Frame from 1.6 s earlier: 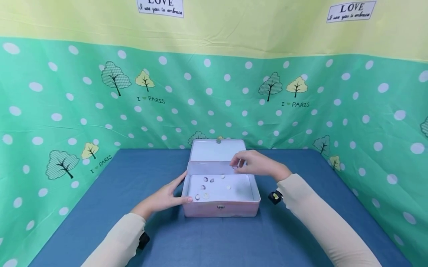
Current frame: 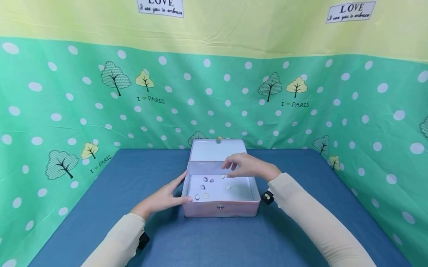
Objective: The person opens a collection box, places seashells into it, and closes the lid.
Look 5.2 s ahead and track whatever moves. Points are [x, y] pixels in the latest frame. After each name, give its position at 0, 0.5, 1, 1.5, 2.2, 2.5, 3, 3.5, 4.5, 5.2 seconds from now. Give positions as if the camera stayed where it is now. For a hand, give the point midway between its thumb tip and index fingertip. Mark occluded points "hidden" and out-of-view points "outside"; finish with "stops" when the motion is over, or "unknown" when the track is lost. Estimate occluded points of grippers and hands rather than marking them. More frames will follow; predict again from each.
small pale seashell: hidden hidden [298, 199] [298, 199] [297, 198] [298, 199] [298, 198] [295, 196] [269, 176] [236, 173]
right hand: [221, 175] [240, 176] [263, 180] [281, 189] [293, 202] [294, 202] [294, 202] [290, 199] [264, 178] [230, 176]

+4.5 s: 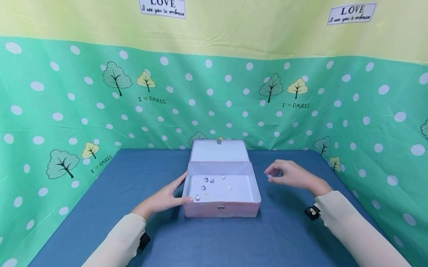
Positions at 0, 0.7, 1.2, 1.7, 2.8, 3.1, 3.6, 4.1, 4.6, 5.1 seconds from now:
pink tin box with hinged lid: [221, 180] [221, 180] [221, 180] [221, 180] [221, 180] [221, 180] [221, 180] [221, 179] [220, 174] [221, 169]
small pale seashell: [270, 177] [237, 173] [225, 173] [226, 196] hidden hidden hidden hidden hidden hidden
right hand: [265, 179] [230, 176] [218, 177] [218, 178] [241, 163] [245, 156] [246, 157] [245, 159] [245, 156] [247, 153]

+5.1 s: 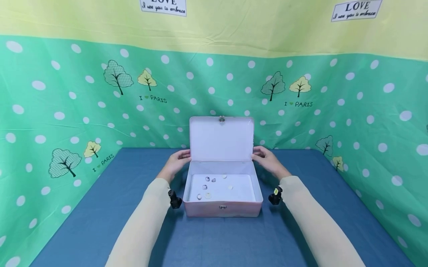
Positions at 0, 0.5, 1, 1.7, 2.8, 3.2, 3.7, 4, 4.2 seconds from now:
pink tin box with hinged lid: [222, 168] [223, 169] [223, 171] [223, 174] [223, 184] stops
left hand: [187, 155] [186, 146] [182, 131] [181, 137] [180, 156] [181, 166] [184, 167] [185, 171] [185, 173]
right hand: [248, 153] [249, 154] [250, 156] [253, 163] [216, 170] [218, 186] [218, 199] [218, 205] [218, 209]

